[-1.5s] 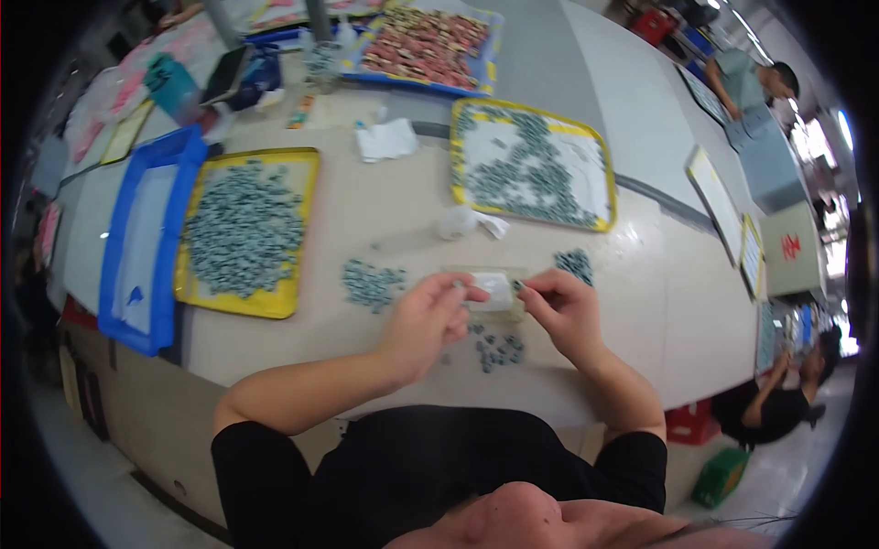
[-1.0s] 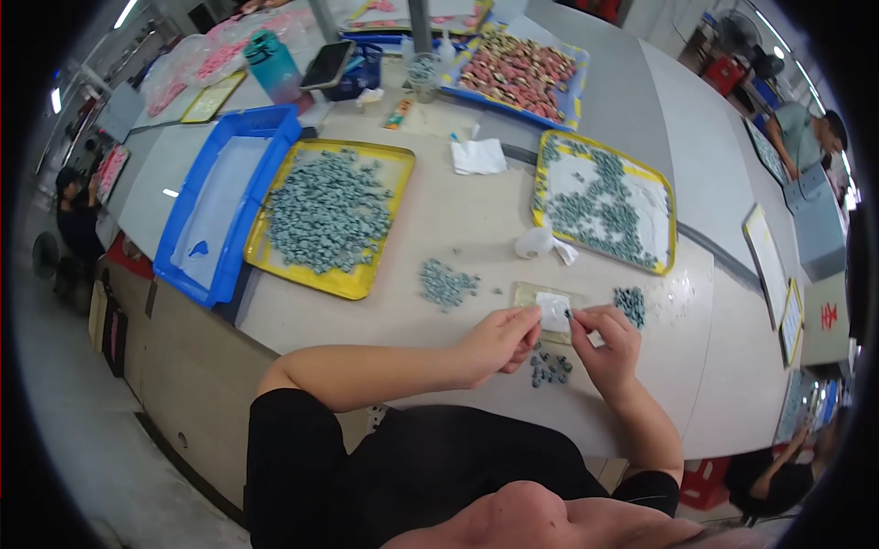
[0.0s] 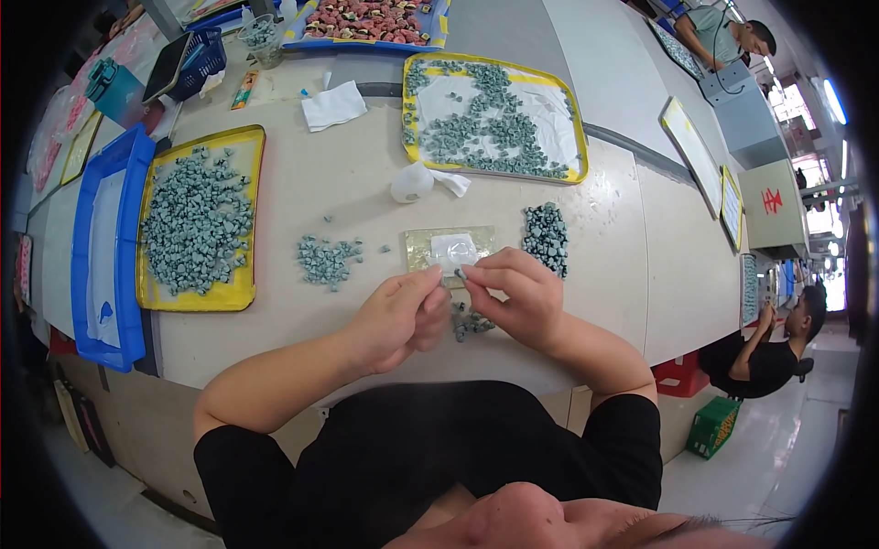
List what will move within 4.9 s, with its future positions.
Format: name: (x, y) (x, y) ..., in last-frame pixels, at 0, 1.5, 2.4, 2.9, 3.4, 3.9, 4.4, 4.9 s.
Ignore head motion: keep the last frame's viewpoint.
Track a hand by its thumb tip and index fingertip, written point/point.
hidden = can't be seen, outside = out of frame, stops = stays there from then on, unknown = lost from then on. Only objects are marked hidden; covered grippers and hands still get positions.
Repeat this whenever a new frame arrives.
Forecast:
small teal and black plastic part: (460, 273) (447, 285) hidden hidden hidden hidden hidden hidden
small teal and black plastic part: hidden hidden hidden (506, 229) (491, 242) (482, 241) (457, 250) (466, 249)
left hand: (436, 264)/(421, 307) (434, 279)/(440, 312) (420, 264)/(431, 265) (417, 257)/(430, 252) (425, 262)/(436, 252) (410, 253)/(421, 277) (411, 259)/(426, 274) (418, 271)/(422, 265)
right hand: (470, 283)/(469, 269) (461, 295)/(454, 284) (532, 247)/(529, 240) (514, 235)/(509, 223) (500, 249)/(498, 240) (497, 259)/(492, 244) (484, 270)/(471, 253) (473, 260)/(474, 256)

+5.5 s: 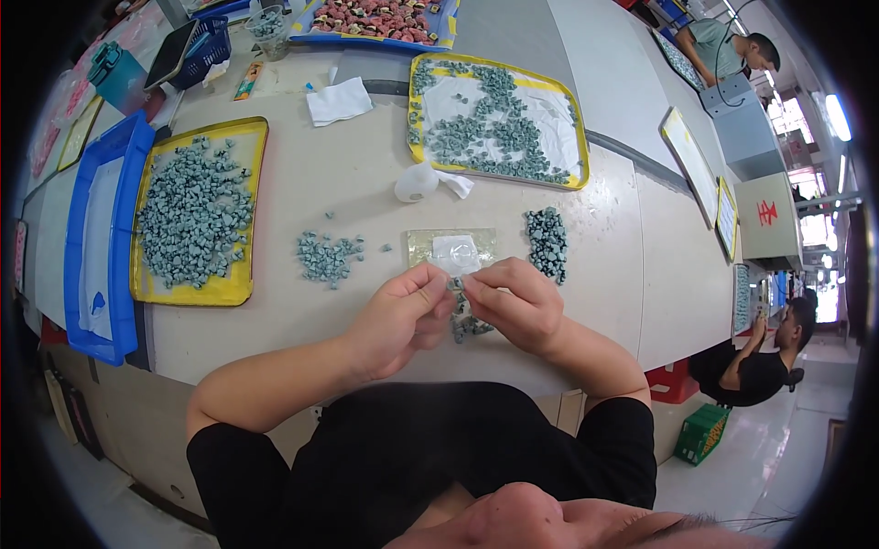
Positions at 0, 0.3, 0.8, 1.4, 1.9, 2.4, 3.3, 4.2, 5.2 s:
small teal and black plastic part: (457, 283) (452, 286) (450, 291) (444, 291) (439, 284) (441, 292) hidden hidden hidden
small teal and black plastic part: hidden hidden hidden hidden hidden hidden hidden (482, 244) (462, 265)
left hand: (440, 275)/(444, 292) (438, 279)/(438, 299) (435, 289)/(435, 301) (432, 296)/(429, 304) (427, 285)/(424, 306) (429, 287)/(427, 308) (418, 256)/(431, 259) (432, 265)/(441, 252) (426, 269)/(430, 290)
right hand: (475, 296)/(470, 284) (472, 302)/(466, 289) (462, 298)/(457, 287) (453, 300)/(449, 290) (453, 295)/(444, 276) (455, 298)/(444, 285) (516, 263)/(513, 251) (496, 264)/(491, 248) (469, 278)/(470, 268)

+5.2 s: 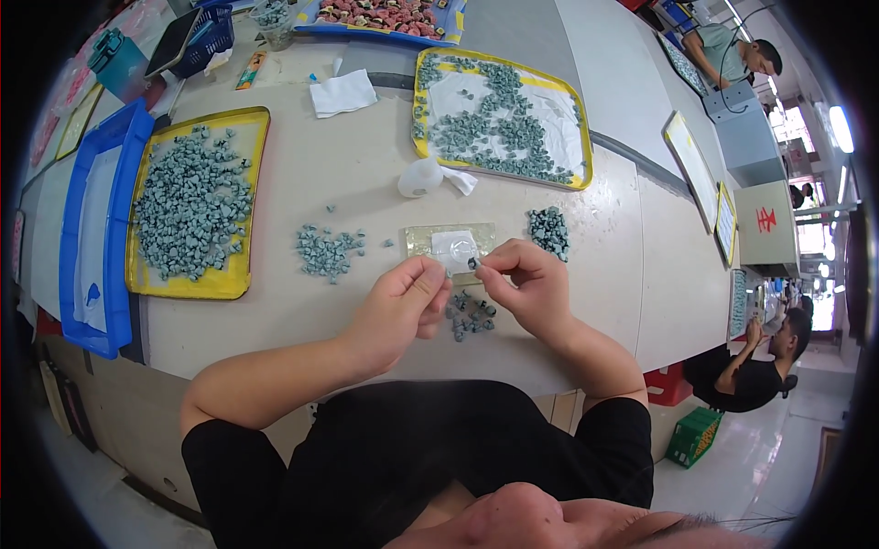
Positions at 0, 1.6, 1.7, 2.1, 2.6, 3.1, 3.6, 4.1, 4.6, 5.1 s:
small teal and black plastic part: (474, 264) (473, 285) (474, 289) hidden hidden hidden hidden hidden hidden hidden
small teal and black plastic part: hidden hidden hidden hidden hidden (557, 255) (554, 244) (539, 240) (526, 248) (508, 259)
left hand: (437, 267)/(441, 288) (465, 294)/(461, 301) (465, 295)/(460, 303) (461, 286)/(473, 280) (457, 259)/(476, 264) (477, 271)/(497, 271) (480, 276)/(487, 258) (492, 274)/(494, 267) (473, 273)/(479, 274) (461, 265)/(458, 304)
right hand: (480, 276)/(483, 266) (493, 288)/(495, 277) (500, 283)/(499, 273) (544, 269)/(542, 260) (546, 269)/(543, 261) (558, 261)/(555, 250) (555, 250)/(551, 236) (549, 255)/(546, 243) (537, 268)/(536, 251) (532, 284)/(522, 261)

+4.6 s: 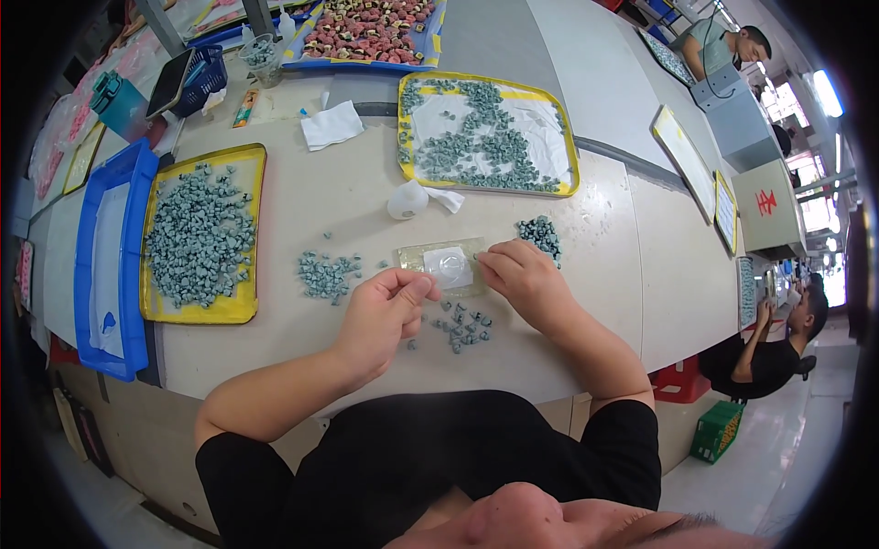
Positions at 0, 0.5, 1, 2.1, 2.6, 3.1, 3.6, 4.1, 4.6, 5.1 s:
small teal and black plastic part: (477, 257) (455, 267) (452, 272) (430, 306) (426, 318) (433, 347) (438, 369) (439, 348) (440, 321) (435, 331)
left hand: (422, 281)/(430, 282) (411, 275)/(411, 308) (415, 291)/(419, 304) (420, 293)/(407, 331) (417, 308)/(415, 332) (401, 284)/(401, 317) (385, 271)/(386, 303) (389, 285)/(392, 316) (422, 304)/(410, 338) (427, 313)/(415, 349)
right hand: (489, 273)/(485, 258) (481, 288)/(465, 267) (459, 281)/(463, 278) (446, 325)/(443, 310) (434, 324)/(430, 313) (444, 304)/(439, 293) (463, 371)/(453, 364) (460, 392)/(462, 388) (456, 330)/(444, 319) (449, 337)/(445, 326)

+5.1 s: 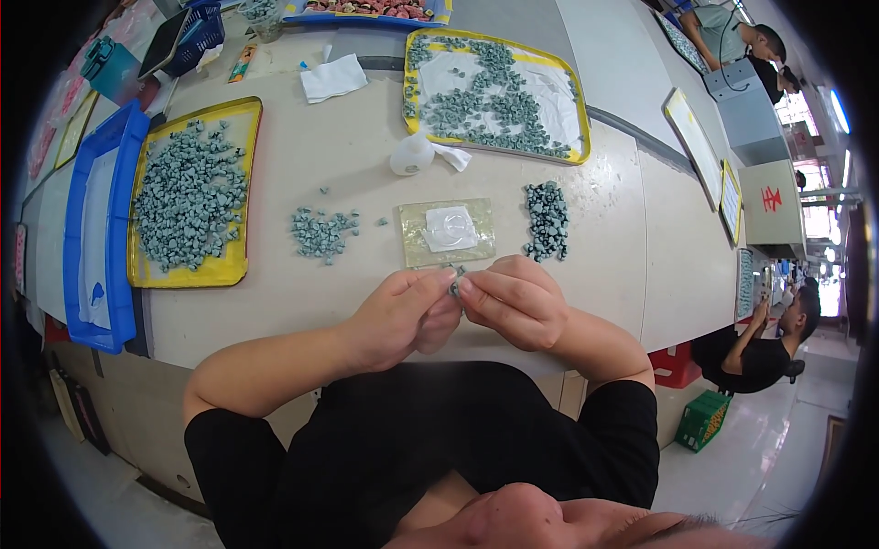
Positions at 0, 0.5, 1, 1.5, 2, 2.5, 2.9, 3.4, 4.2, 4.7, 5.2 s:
small teal and black plastic part: (455, 288) (435, 284) (438, 284) (468, 260) (472, 256) hidden hidden hidden hidden hidden hidden
small teal and black plastic part: hidden hidden hidden hidden hidden hidden hidden (524, 210) (506, 210) (483, 214) (480, 225)
left hand: (446, 265)/(429, 311) (419, 274)/(421, 304) (430, 289)/(418, 306) (461, 266)/(462, 294) (463, 266)/(464, 294) (472, 274)/(475, 291) (468, 236)/(477, 237) (452, 208)/(472, 213) (441, 214)/(447, 228) (441, 220)/(446, 249) (445, 235)/(452, 250)
right hand: (471, 296)/(469, 282) (441, 296)/(438, 286) (442, 298)/(443, 297) (480, 269)/(477, 252) (478, 272)/(479, 256) (553, 206)/(545, 198) (556, 224)/(553, 218) (525, 217)/(528, 206) (514, 231)/(512, 218) (507, 237)/(493, 214) (487, 239)/(487, 214)

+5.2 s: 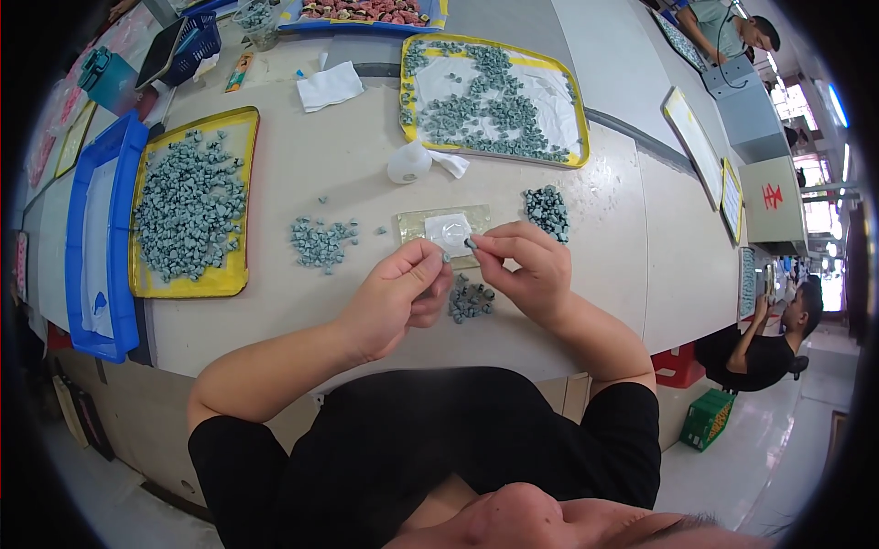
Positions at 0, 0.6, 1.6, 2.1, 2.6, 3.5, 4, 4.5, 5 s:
small teal and black plastic part: (470, 243) (452, 267) (445, 265) hidden hidden hidden hidden hidden hidden
small teal and black plastic part: hidden hidden hidden hidden hidden (511, 205) (515, 216) (492, 227) (476, 231)
handful of small teal plastic pieces: hidden hidden hidden (426, 281) hidden hidden hidden (399, 241) hidden
left hand: (435, 254)/(442, 270) (439, 265)/(440, 285) (438, 274)/(436, 287) (437, 285)/(454, 270) (431, 249)/(442, 263) (449, 241)/(462, 244) (438, 228)/(451, 212) (437, 236)/(447, 217) (424, 240)/(426, 241)
right hand: (478, 256)/(476, 232) (468, 280)/(461, 266) (471, 273)/(461, 266) (537, 213)/(529, 201) (520, 209)/(518, 199) (529, 211)/(519, 193) (526, 226)/(523, 215) (511, 241)/(511, 224) (491, 253)/(485, 241)

